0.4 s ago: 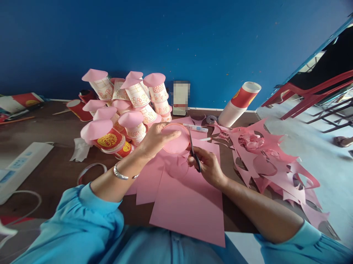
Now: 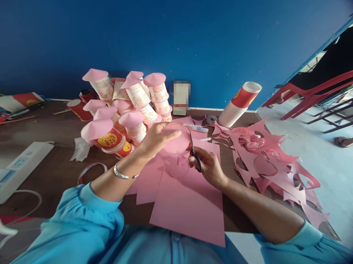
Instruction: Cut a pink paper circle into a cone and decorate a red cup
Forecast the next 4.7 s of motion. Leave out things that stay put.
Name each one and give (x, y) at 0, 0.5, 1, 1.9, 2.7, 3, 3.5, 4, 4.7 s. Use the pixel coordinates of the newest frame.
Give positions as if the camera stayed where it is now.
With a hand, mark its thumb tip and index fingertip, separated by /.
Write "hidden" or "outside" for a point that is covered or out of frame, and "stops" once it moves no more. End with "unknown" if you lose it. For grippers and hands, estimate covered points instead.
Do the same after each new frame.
pink paper circle: (176, 138) (175, 137) (181, 148) (182, 143) (176, 139) (176, 140) (176, 140) (176, 140) (173, 138)
black-handled scissors: (194, 150) (194, 149) (202, 145) (196, 148) (194, 150) stops
left hand: (182, 131)/(181, 132) (183, 130)/(178, 133) (189, 144)/(187, 143) (189, 136)/(184, 139) (183, 134)/(177, 137) (181, 134)/(177, 136) (181, 135)/(178, 137) (182, 135)/(177, 138) (180, 133)/(171, 138)
right hand: (187, 157)/(185, 151) (189, 153)/(186, 151) (191, 153)/(195, 145) (188, 157)/(189, 154) (185, 159)/(184, 150) stops

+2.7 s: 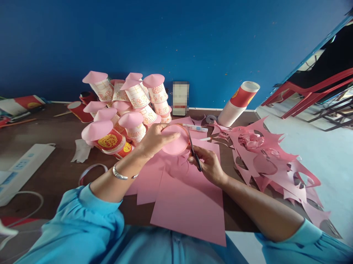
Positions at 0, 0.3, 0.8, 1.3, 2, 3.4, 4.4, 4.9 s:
pink paper circle: (175, 139) (175, 140) (175, 140) (175, 140) (172, 138) (171, 137) (169, 133) (169, 131)
black-handled scissors: (193, 150) (193, 150) (193, 150) (192, 150) (192, 150) (192, 150) (199, 145) (212, 141)
left hand: (183, 134)/(176, 137) (180, 134)/(177, 136) (181, 135)/(178, 137) (181, 135)/(177, 138) (179, 133)/(170, 138) (179, 131)/(174, 132) (178, 128)/(173, 131) (176, 125)/(170, 128)
right hand: (184, 158)/(183, 150) (185, 159)/(184, 151) (184, 159)/(183, 151) (185, 158)/(183, 152) (186, 159)/(183, 153) (186, 158)/(183, 154) (199, 149)/(189, 148) (210, 142)/(201, 137)

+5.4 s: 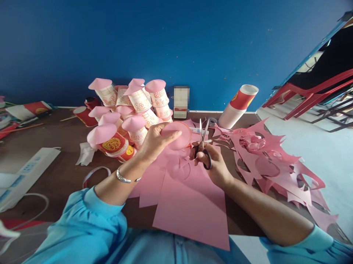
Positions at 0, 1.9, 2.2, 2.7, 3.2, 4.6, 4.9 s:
pink paper circle: (176, 136) (172, 152) (171, 153) (171, 153) (170, 154) stops
black-handled scissors: (202, 144) (191, 156) stops
left hand: (183, 131)/(178, 134) (182, 145)/(180, 150) (181, 147)/(183, 150) (182, 147)/(181, 150) (181, 147)/(177, 152) (179, 149)/(173, 152) (179, 148)/(165, 151)
right hand: (197, 151)/(194, 146) (190, 167)/(188, 166) (190, 167)/(185, 164) (188, 167)/(184, 164) (188, 167)/(183, 165) (187, 170)/(181, 165) (189, 166)/(182, 164)

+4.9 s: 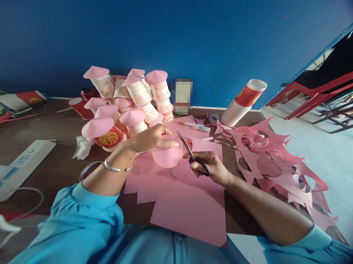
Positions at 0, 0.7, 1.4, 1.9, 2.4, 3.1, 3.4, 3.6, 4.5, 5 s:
pink paper circle: (168, 151) (171, 146) (172, 149) (172, 149) (171, 149) (170, 149) (170, 146) (171, 143) (174, 145) (173, 145)
left hand: (180, 145)/(165, 148) (182, 137)/(161, 138) (182, 140)/(182, 147) (183, 141)/(181, 150) (183, 142)/(168, 148) (180, 141)/(159, 138) (181, 138)/(159, 137) (179, 133)/(160, 136) (182, 136)/(164, 138) (181, 136)/(161, 136)
right hand: (190, 164)/(182, 161) (191, 163)/(184, 158) (188, 164)/(192, 168) (188, 167)/(192, 169) (189, 164)/(189, 167) (190, 164)/(184, 165) (192, 160)/(184, 159) (193, 160)/(184, 159) (188, 162)/(191, 165) (192, 160)/(185, 160)

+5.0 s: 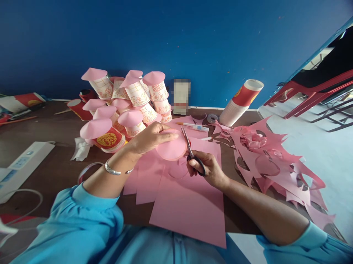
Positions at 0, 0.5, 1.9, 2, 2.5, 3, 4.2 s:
pink paper circle: (172, 145) (172, 142) (176, 135) (174, 135) (165, 140) stops
black-handled scissors: (191, 152) (192, 148) (199, 142) (196, 147) (188, 152) (191, 150) (184, 158)
left hand: (179, 136)/(160, 137) (179, 133)/(162, 140) (178, 137)/(177, 136) (174, 138)/(174, 137) (166, 137)/(164, 139) (166, 136)/(165, 139) (167, 138)/(168, 140)
right hand: (190, 160)/(184, 160) (196, 150)/(189, 158) (196, 147)/(191, 148) (192, 148)/(188, 149) (181, 163)/(185, 152) (183, 158)/(182, 149) (180, 169)/(178, 164)

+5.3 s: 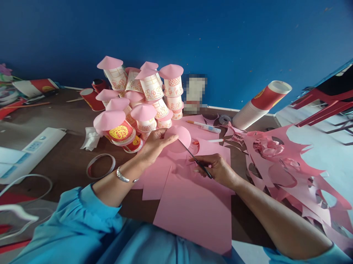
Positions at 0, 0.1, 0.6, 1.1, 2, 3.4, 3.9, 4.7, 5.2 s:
black-handled scissors: (195, 159) (195, 159) (195, 159) (197, 160) (215, 151) (231, 152) stops
large pink paper sheet: (196, 210) (196, 210) (196, 210) (196, 210) (196, 210) (196, 210) (204, 211) (192, 210) (191, 220)
right hand: (190, 170)/(187, 163) (190, 170)/(187, 163) (191, 170)/(187, 163) (191, 168)/(188, 163) (222, 160)/(215, 141) (200, 163)/(196, 164) (193, 158)/(191, 159) (178, 233)/(175, 204) (180, 249)/(175, 238)

